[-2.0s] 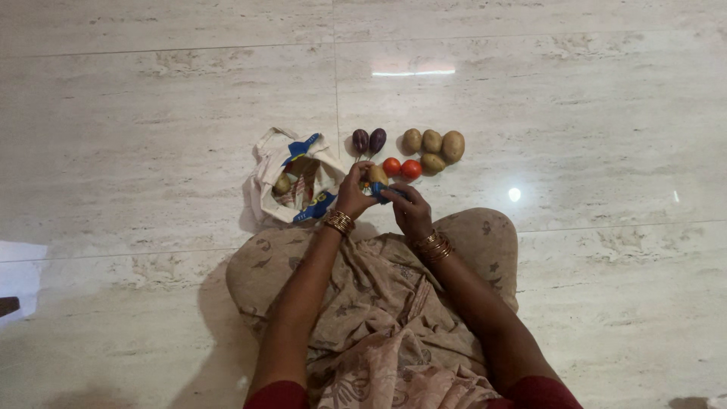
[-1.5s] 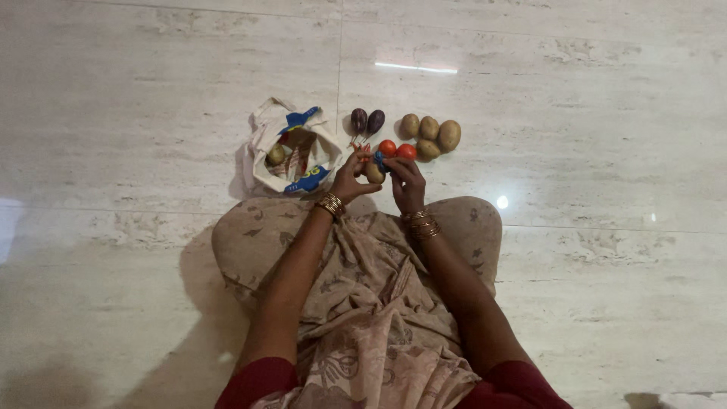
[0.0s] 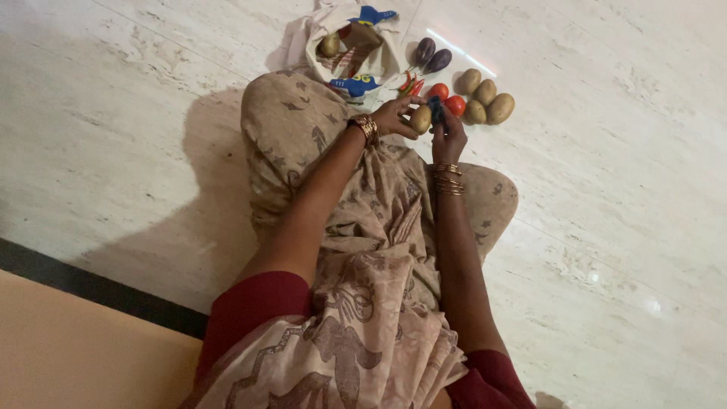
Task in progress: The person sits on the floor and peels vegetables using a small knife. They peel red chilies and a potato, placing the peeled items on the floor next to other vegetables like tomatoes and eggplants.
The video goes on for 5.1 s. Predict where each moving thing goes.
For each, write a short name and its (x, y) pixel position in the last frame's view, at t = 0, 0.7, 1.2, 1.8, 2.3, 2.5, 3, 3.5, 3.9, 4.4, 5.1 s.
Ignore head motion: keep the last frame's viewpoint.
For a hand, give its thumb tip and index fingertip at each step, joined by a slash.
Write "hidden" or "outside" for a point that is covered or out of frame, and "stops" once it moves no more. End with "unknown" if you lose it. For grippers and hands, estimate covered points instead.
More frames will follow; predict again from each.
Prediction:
brown potato: (421, 118) (423, 117) (413, 104) (412, 105) (418, 123) (410, 117) (434, 109) (452, 79) (446, 106) (444, 97) (441, 94)
small blue peeler knife: (436, 109) (436, 117) (420, 110) (425, 113) (432, 111) (421, 113) (452, 99) (453, 100) (459, 96) (451, 97) (454, 90)
left hand: (414, 139)/(426, 102) (416, 133)/(425, 100) (414, 123)/(421, 86) (418, 125)/(420, 89) (418, 142)/(423, 106) (416, 131)/(420, 98) (437, 129)/(441, 90) (447, 104)/(460, 65) (446, 128)/(453, 90) (445, 118)/(455, 79) (443, 112)/(445, 76)
right hand: (439, 120)/(442, 104) (438, 119)/(439, 103) (431, 128)/(425, 111) (432, 132)/(430, 116) (437, 130)/(436, 113) (430, 136)/(427, 118) (452, 120)/(456, 102) (463, 121)/(460, 105) (463, 116)/(468, 93) (456, 122)/(457, 102) (454, 116)/(460, 92)

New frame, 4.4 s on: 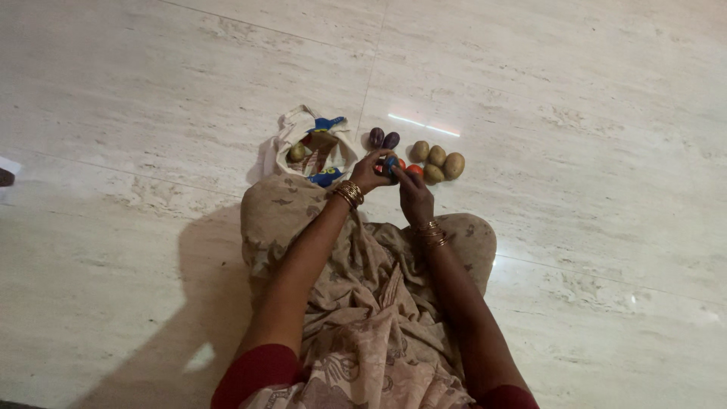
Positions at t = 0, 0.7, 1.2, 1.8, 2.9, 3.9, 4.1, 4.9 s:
brown potato: (389, 168) (387, 166) (389, 171) (382, 156) (383, 166) (391, 184) stops
left hand: (396, 184)/(392, 152) (393, 180)/(385, 152) (396, 186)/(392, 155) (390, 173)/(379, 144) (388, 182)/(380, 154) (393, 197)/(388, 168) (397, 200)/(393, 171) (391, 198)/(387, 169)

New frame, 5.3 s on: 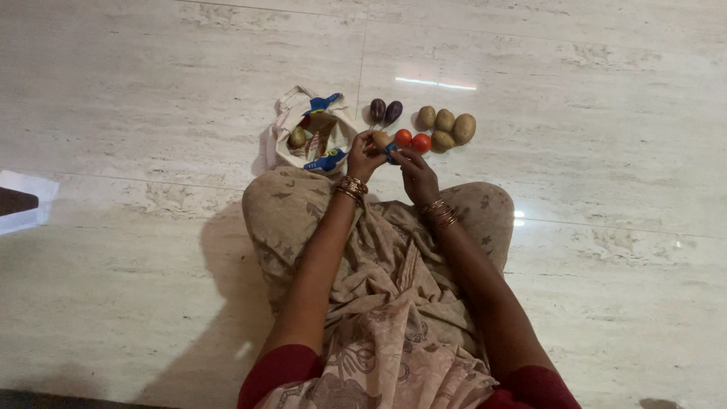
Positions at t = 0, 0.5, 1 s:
brown potato: (383, 142) (401, 162) (377, 146)
left hand: (389, 153)/(376, 132) (405, 178)/(396, 147) (385, 159)/(370, 136)
right hand: (405, 167)/(394, 153) (413, 160)/(407, 145) (401, 173)/(388, 160)

